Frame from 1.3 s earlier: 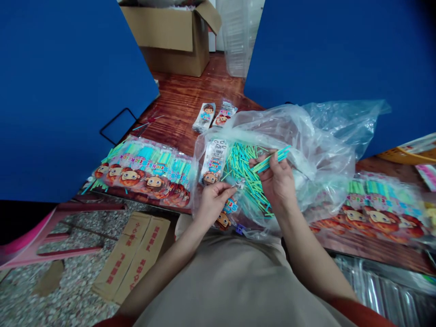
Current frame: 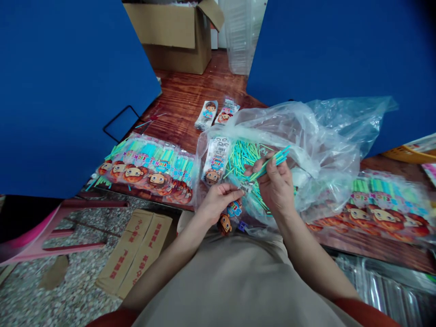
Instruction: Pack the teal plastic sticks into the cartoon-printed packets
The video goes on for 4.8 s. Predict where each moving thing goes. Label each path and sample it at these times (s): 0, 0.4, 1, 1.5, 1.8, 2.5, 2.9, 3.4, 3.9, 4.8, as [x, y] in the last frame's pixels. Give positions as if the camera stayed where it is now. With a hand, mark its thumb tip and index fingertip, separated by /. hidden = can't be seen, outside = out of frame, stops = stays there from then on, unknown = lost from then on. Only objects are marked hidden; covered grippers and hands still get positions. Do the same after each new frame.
cartoon-printed packet: [233, 210] [233, 208] [238, 204] [237, 200] [235, 198] [237, 188] [236, 186] [235, 185] [234, 187] [158, 163]
bunch of teal plastic sticks: [270, 163] [261, 166] [249, 180] [240, 191] [237, 192] [239, 185] [236, 184] [236, 182] [235, 183] [155, 164]
left hand: [248, 191]/[242, 196] [245, 190]/[240, 193] [242, 183]/[242, 187] [240, 179]/[240, 185] [239, 180]/[239, 183] [248, 192]/[241, 184] [245, 191]/[239, 188] [244, 190]/[237, 185] [242, 190]/[235, 186] [158, 161]/[154, 164]
right hand: [270, 159]/[267, 160] [258, 163]/[254, 163] unknown

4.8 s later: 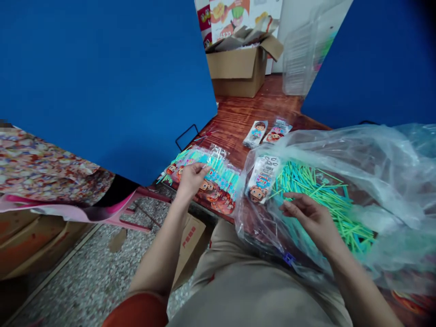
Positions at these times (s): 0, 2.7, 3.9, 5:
cartoon-printed packet: [211, 170] [228, 188] stops
large clear plastic bag of sticks: [341, 195] [342, 225] [325, 201] [352, 222]
left hand: [215, 168]/[209, 170] outside [262, 170]/[253, 174] [284, 186]/[279, 190]
right hand: [285, 204]/[284, 197] [371, 254]/[365, 235] [357, 241]/[342, 227] [372, 256]/[371, 243]

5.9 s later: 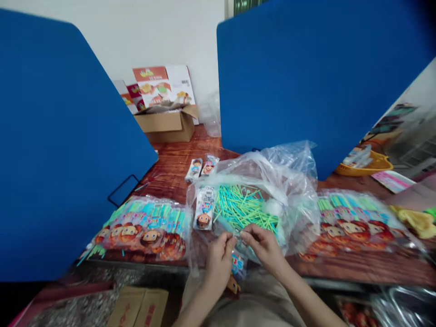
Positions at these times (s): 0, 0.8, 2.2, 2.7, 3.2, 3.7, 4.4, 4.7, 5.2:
cartoon-printed packet: [236, 264] [219, 253] [213, 246] [218, 246] [223, 245] [226, 245] stops
bunch of green and teal plastic sticks: hidden hidden [245, 196] [245, 196] [246, 197] [236, 202] [231, 215] [228, 226] [228, 234]
left hand: [235, 239]/[234, 250] [218, 230]/[217, 239] [211, 222]/[210, 228] [216, 224]/[215, 231] [222, 227]/[222, 230] [228, 226]/[227, 228] [230, 223]/[228, 224] stops
right hand: [241, 234]/[245, 245] [259, 204]/[257, 203] [238, 200]/[240, 202] [239, 198]/[238, 205] [245, 189]/[244, 194] [232, 200]/[226, 207] [234, 198]/[226, 203] [230, 206]/[222, 206] [229, 219]/[228, 220]

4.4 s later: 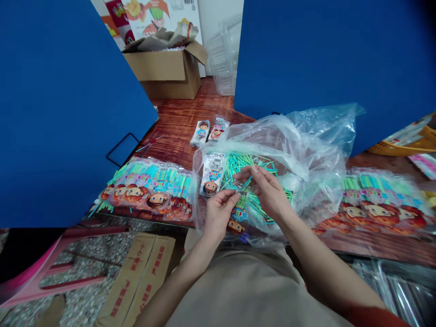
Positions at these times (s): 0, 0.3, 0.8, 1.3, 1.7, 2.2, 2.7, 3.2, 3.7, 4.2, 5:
cartoon-printed packet: [239, 213] [239, 212] [236, 213] [240, 206] [240, 205] [238, 204] [238, 205] [238, 206] [238, 205] [194, 191] [170, 185]
bunch of green and teal plastic sticks: [246, 186] [242, 197] [239, 204] [242, 201] [242, 201] [239, 199] [240, 199] [238, 200] [239, 199] [197, 186] hidden
left hand: [242, 194]/[239, 194] [241, 194]/[238, 193] [239, 194]/[236, 194] [250, 207]/[243, 203] [247, 203]/[239, 204] [246, 202]/[238, 204] [248, 204]/[239, 206] [246, 205]/[241, 202] [243, 201]/[239, 202] [144, 178]/[144, 174] [163, 178]/[155, 172]
right hand: [253, 168]/[241, 172] [247, 176]/[234, 176] [243, 190]/[239, 191] [247, 186]/[246, 191] [245, 187]/[242, 180] [244, 183]/[245, 186] [241, 183]/[243, 185] [238, 191]/[243, 175] [240, 192]/[245, 174] [199, 174]/[203, 160] [176, 175]/[175, 168]

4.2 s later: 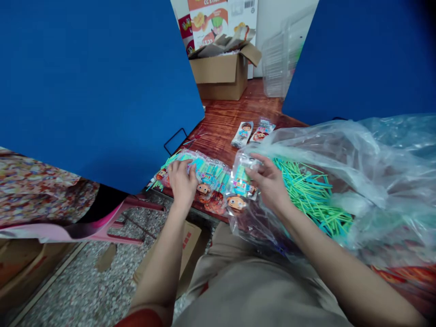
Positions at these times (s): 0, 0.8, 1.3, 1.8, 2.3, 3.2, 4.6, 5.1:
cartoon-printed packet: [240, 184] [213, 177] stops
cartoon-printed packet: hidden [255, 173] [252, 176] [252, 176] [252, 175] [270, 204] [264, 221] [262, 219]
left hand: [194, 165]/[193, 162] [206, 168]/[201, 161] [228, 173]/[226, 169] [257, 200]/[258, 196] [253, 188]/[254, 185] [280, 193]/[274, 196] [271, 206]/[267, 211] [267, 204]/[263, 209]
right hand: [246, 169]/[250, 157] [218, 167]/[217, 161] [266, 158]/[263, 157] [261, 160]/[261, 156] [260, 154]/[259, 158] [285, 180]/[284, 186] [285, 168]/[289, 164] [290, 173]/[289, 172]

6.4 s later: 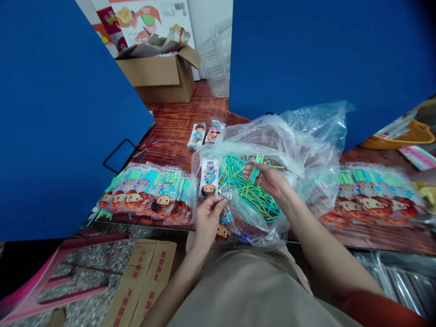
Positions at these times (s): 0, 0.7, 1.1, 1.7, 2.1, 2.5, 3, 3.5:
cartoon-printed packet: [225, 215] [227, 212] [230, 214] [233, 214] [234, 214] [234, 213] [235, 210] [235, 208]
bunch of green and teal plastic sticks: [256, 169] [245, 189] [251, 175] [248, 171] [253, 170] [253, 171] [243, 177] [238, 189]
left hand: [225, 201]/[224, 205] [227, 198]/[225, 201] [231, 202]/[230, 204] [236, 201]/[233, 202] [236, 199]/[233, 201] [237, 200]/[234, 202] [236, 196]/[233, 195] [236, 195]/[233, 194]
right hand: [252, 163]/[251, 164] [236, 182]/[238, 185] [246, 170]/[248, 169] [243, 169]/[243, 169] [248, 171]/[248, 170] [246, 171]/[246, 170] [240, 175]/[234, 176] [245, 175]/[234, 175]

